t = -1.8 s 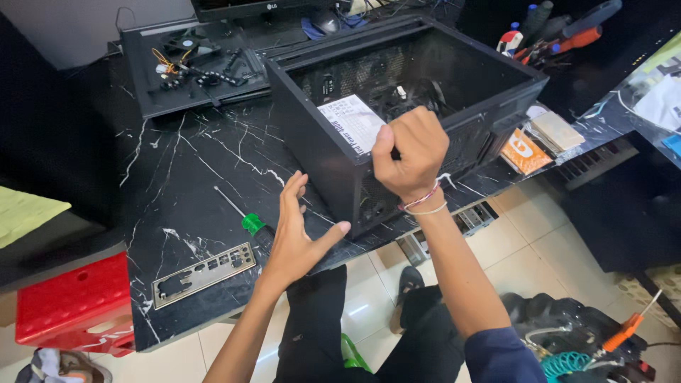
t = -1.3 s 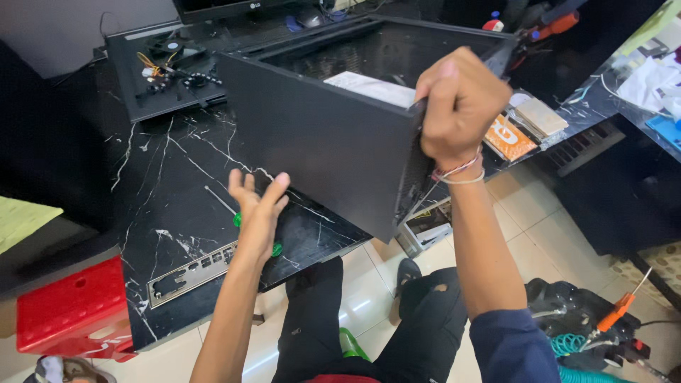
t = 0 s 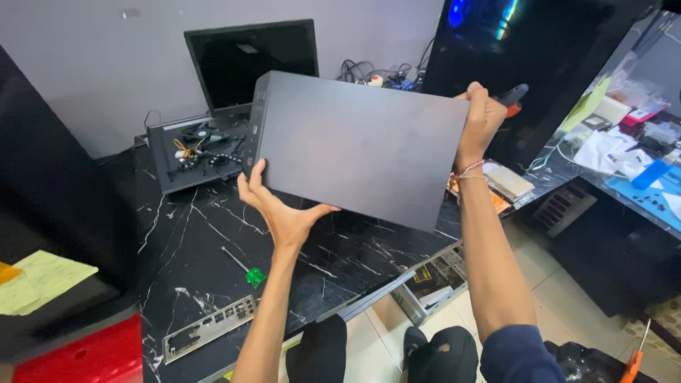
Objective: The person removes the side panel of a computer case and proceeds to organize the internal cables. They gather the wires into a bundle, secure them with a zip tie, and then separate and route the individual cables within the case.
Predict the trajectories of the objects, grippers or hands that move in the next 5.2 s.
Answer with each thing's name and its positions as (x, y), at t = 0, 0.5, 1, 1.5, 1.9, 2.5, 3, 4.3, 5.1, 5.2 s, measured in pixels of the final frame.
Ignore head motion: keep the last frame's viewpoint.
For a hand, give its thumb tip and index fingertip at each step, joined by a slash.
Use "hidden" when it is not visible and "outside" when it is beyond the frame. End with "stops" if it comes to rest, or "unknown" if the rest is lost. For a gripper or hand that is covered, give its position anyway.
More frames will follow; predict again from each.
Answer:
black computer case: (356, 149) (356, 129) (362, 119) (360, 121) (357, 143) (346, 177) stops
bundle of flat black cables: hidden hidden (351, 172) (349, 151) (351, 159) (355, 168) (374, 186) (368, 184) stops
thin black twist tie: hidden hidden hidden hidden (372, 180) (372, 180) (379, 187) (373, 194) stops
left hand: (340, 207)/(261, 162) (353, 187)/(265, 156) (322, 149)/(246, 127) (310, 150)/(264, 119) (306, 154)/(261, 124) (342, 188)/(337, 184) (365, 187)/(366, 186) (378, 211)/(367, 196) (359, 199)/(360, 203) (365, 201)/(366, 205)
right hand: (473, 84)/(451, 115) (477, 79)/(467, 88) (433, 125)/(458, 90) (404, 119)/(442, 82) (412, 107)/(433, 87) (424, 166)/(429, 168) (395, 216)/(396, 213) (379, 195)/(379, 194) (375, 206)/(382, 203) (375, 207)/(379, 197)

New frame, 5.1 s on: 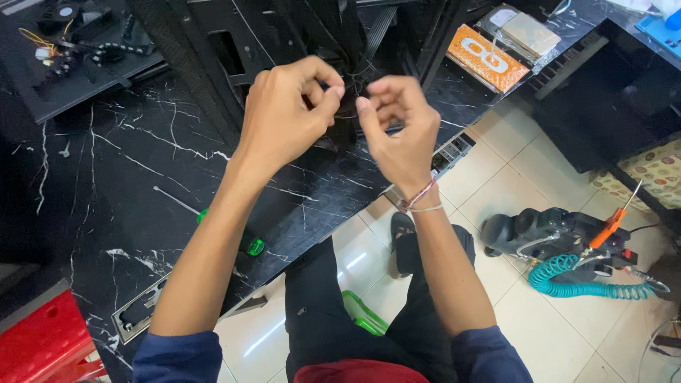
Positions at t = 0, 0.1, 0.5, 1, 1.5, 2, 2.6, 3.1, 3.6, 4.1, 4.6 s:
bundle of flat black cables: (346, 59) (346, 59) (347, 51) (349, 53) (350, 49) (347, 52) (347, 54) (351, 60) (353, 56) (344, 81) (344, 81)
thin black twist tie: (355, 79) (356, 80) (352, 77) (360, 76) (360, 82) (352, 82) (348, 84) (358, 76) (370, 95) (381, 117) (367, 130)
left hand: (334, 90)/(337, 96) (344, 91)/(347, 97) (368, 94)/(345, 95) (361, 79)/(367, 96) (359, 84)/(347, 102) (352, 87)/(351, 109) (351, 89)/(342, 114) (346, 90)/(338, 109) (364, 99)/(361, 114) (376, 146)/(367, 153) (279, 148)/(273, 162)
right hand: (362, 99)/(373, 91) (361, 100)/(367, 82) (363, 78)/(356, 80) (371, 75)/(367, 86) (357, 101)/(349, 102) (369, 83)/(349, 73) (367, 80)/(354, 87) (375, 71)/(375, 80) (345, 115)/(355, 129) (393, 103)/(361, 109) (361, 141)/(354, 152)

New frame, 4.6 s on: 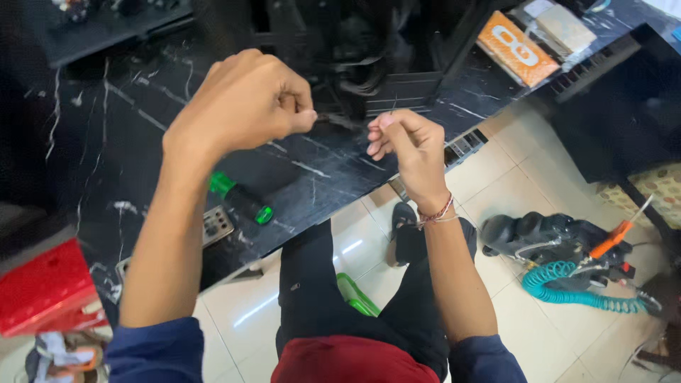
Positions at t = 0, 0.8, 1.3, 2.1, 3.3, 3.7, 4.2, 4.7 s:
bundle of flat black cables: (360, 51) (360, 51) (360, 51) (357, 65) (350, 81) (351, 76) (360, 77) (363, 74)
thin black twist tie: (392, 109) (169, 224) (174, 250) stops
left hand: (300, 117)/(293, 130) (152, 224)/(157, 220) (135, 241)/(153, 214) (317, 101)/(302, 89) (279, 114)/(273, 118) (309, 119)/(308, 116) (310, 145)/(317, 138) (323, 153)/(327, 150)
right hand: (383, 120)/(375, 130) (187, 213)/(186, 213) (185, 210)/(182, 210) (351, 121)/(361, 114) (359, 130)/(360, 136) (330, 154)/(344, 131) (370, 138)/(370, 133) (365, 137)/(365, 117)

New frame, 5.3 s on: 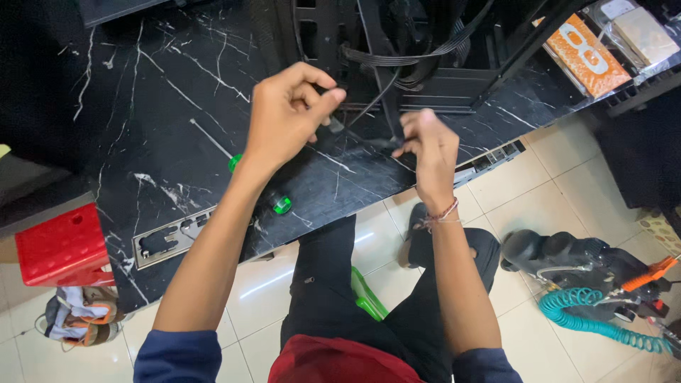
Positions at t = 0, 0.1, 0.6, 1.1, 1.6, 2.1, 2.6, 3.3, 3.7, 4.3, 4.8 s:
bundle of flat black cables: (399, 66) (398, 63) (408, 66) (418, 84) (407, 84) (405, 75) (401, 50) (390, 56) (392, 71) (396, 68) (392, 74)
left hand: (341, 93)/(333, 91) (351, 107)/(341, 105) (333, 117)/(319, 125) (351, 155)/(349, 157) (348, 96)/(335, 108) (370, 112)/(347, 125) (360, 122)/(362, 114) (344, 101)/(352, 64) (323, 119)/(356, 73) (341, 95)/(342, 39) (324, 103)/(362, 108)
right hand: (426, 114)/(398, 134) (403, 107)/(410, 110) (411, 84)/(404, 93) (452, 95)/(439, 86) (434, 100)/(420, 101) (461, 85)/(486, 100) (356, 81)/(358, 68) (357, 92)/(352, 82) (360, 139)/(368, 136) (373, 126)/(388, 144) (361, 103)/(377, 148)

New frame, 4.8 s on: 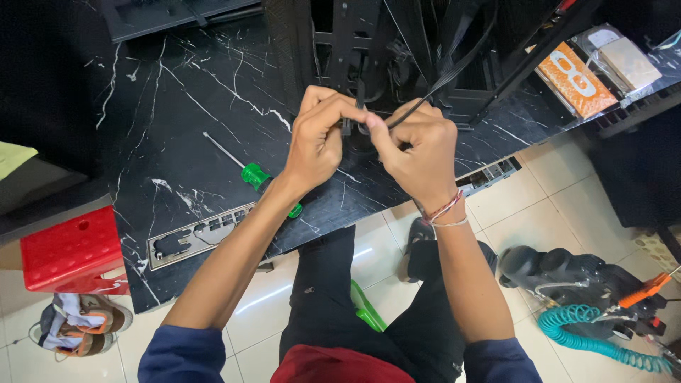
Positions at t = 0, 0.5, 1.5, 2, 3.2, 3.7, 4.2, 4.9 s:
bundle of flat black cables: (399, 90) (417, 60) (383, 78) (383, 79) (372, 75) (365, 89) (375, 97) (370, 82)
left hand: (335, 116)/(370, 121) (336, 128)/(359, 144) (343, 111)/(340, 76) (346, 102)/(350, 85) (349, 104)/(342, 81) (356, 122)/(342, 90) (354, 103)/(342, 78) (342, 91)/(342, 78)
right hand: (370, 116)/(384, 158) (356, 86)/(375, 100) (363, 107)/(365, 121) (357, 118)/(363, 123) (366, 90)/(359, 78) (370, 94)/(364, 88) (365, 150)/(365, 148) (361, 109)/(358, 80)

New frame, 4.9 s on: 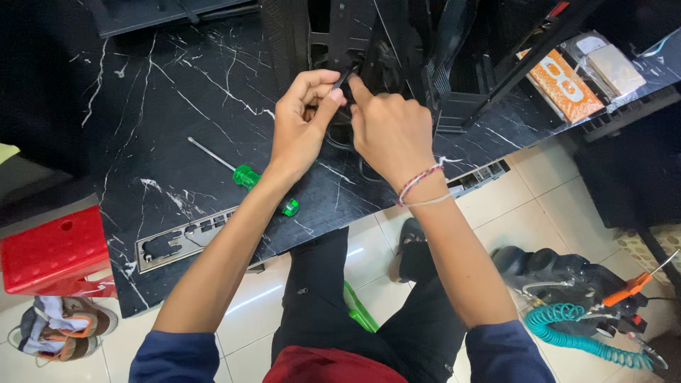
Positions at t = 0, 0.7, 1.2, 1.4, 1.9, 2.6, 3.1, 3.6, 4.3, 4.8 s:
bundle of flat black cables: (367, 83) (370, 84) (367, 83) (362, 84) (353, 102) (354, 103) (356, 104) (349, 109) (349, 106) (355, 114)
left hand: (339, 92)/(338, 79) (342, 93)/(338, 82) (346, 102)/(341, 92) (354, 112)/(352, 103) (330, 129)/(342, 83) (338, 128)/(355, 79) (351, 95)/(347, 85) (348, 96)/(343, 84) (337, 91)/(339, 80) (334, 133)/(347, 89)
right hand: (357, 111)/(354, 82) (347, 108)/(355, 65) (352, 110)/(353, 77) (363, 98)/(353, 91) (356, 80)/(358, 100) (360, 105)/(361, 112) (367, 117)/(354, 75) (355, 133)/(352, 71) (350, 126)/(357, 73) (364, 122)/(369, 116)

